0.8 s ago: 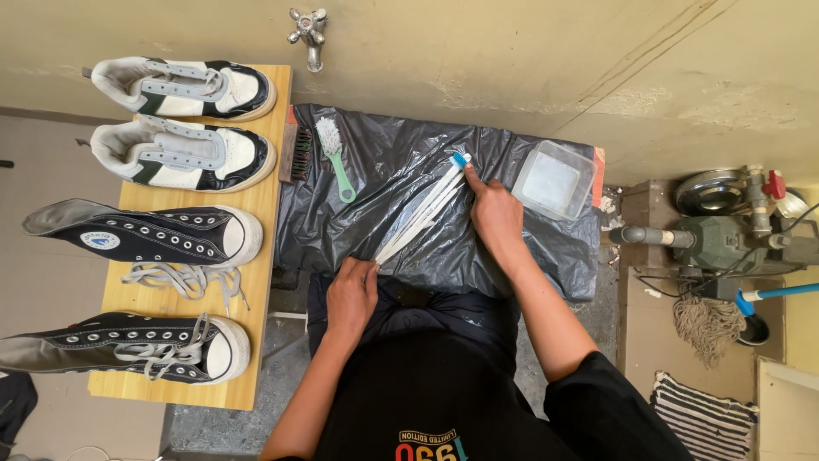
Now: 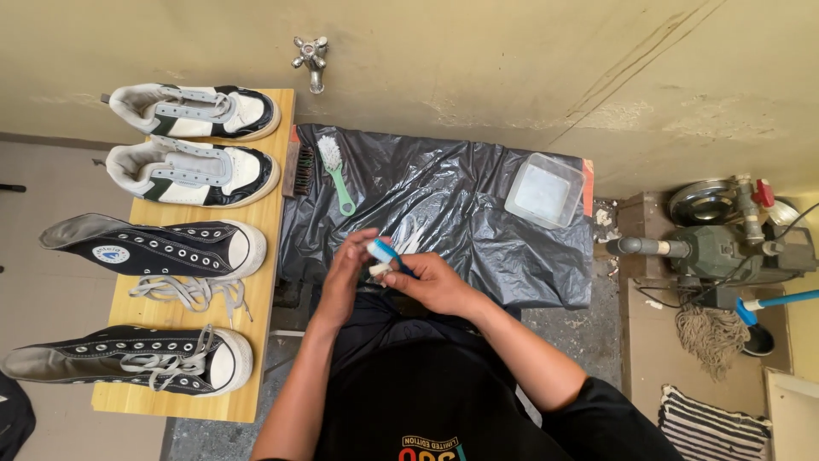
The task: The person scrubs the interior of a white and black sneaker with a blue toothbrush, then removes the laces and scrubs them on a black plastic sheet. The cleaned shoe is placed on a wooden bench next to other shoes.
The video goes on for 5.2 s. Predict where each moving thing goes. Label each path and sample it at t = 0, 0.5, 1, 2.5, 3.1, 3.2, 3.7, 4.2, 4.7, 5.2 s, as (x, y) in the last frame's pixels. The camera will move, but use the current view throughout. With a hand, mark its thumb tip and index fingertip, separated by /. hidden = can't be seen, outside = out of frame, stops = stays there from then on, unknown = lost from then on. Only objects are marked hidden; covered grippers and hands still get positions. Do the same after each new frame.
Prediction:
blue toothbrush: (389, 255) (450, 179) (453, 178) (424, 211) (412, 239) (428, 224) (455, 240) (437, 201) (407, 245) (464, 231)
white shoelace bundle: (381, 269) (414, 218) (423, 206) (413, 232) (418, 227) (416, 228) (419, 228) (418, 230) (417, 226) (422, 233)
left hand: (358, 248)/(377, 235) (416, 267)/(386, 241) (409, 242)/(410, 231) (392, 259)/(382, 270) stops
right hand: (388, 274)/(389, 284) (437, 171)/(428, 173) (438, 175)/(439, 182) (450, 233)/(427, 217) (440, 261)/(417, 244) (455, 248)/(434, 229) (472, 250)/(452, 235) (460, 225)/(439, 209) (439, 264)/(413, 245) (479, 242)/(463, 227)

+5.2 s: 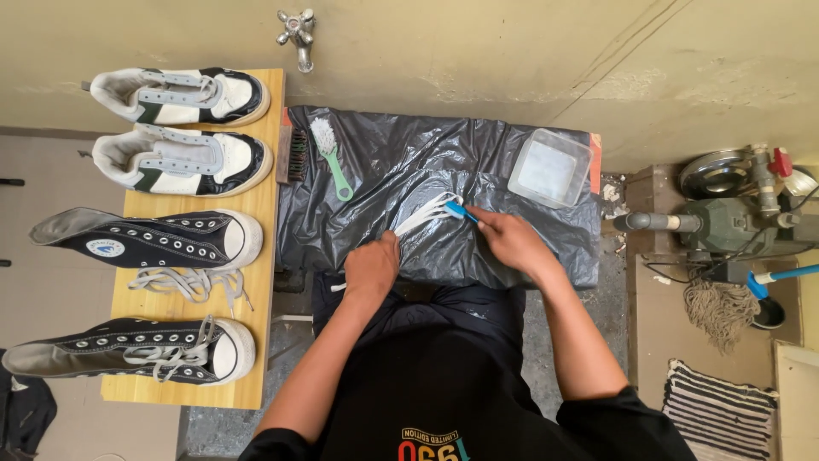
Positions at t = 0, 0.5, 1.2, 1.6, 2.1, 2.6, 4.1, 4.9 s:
blue toothbrush: (466, 214) (421, 227) (432, 199) (384, 213) (274, 198) (146, 130) (153, 150) (242, 65)
white shoelace bundle: (422, 216) (408, 232) (419, 213) (372, 236) (264, 212) (142, 141) (146, 144) hidden
left hand: (395, 243)/(386, 251) (412, 239)/(412, 246) (420, 216)/(424, 202) (375, 222)/(380, 205) (218, 184)/(249, 183) (119, 135)/(120, 138) (134, 160)/(129, 150) (103, 79)/(84, 80)
right hand: (481, 226)/(464, 210) (414, 243)/(406, 221) (419, 212)/(413, 210) (372, 223)/(370, 220) (265, 225)/(266, 204) (158, 150)/(157, 138) (187, 160)/(191, 165) (235, 84)/(252, 88)

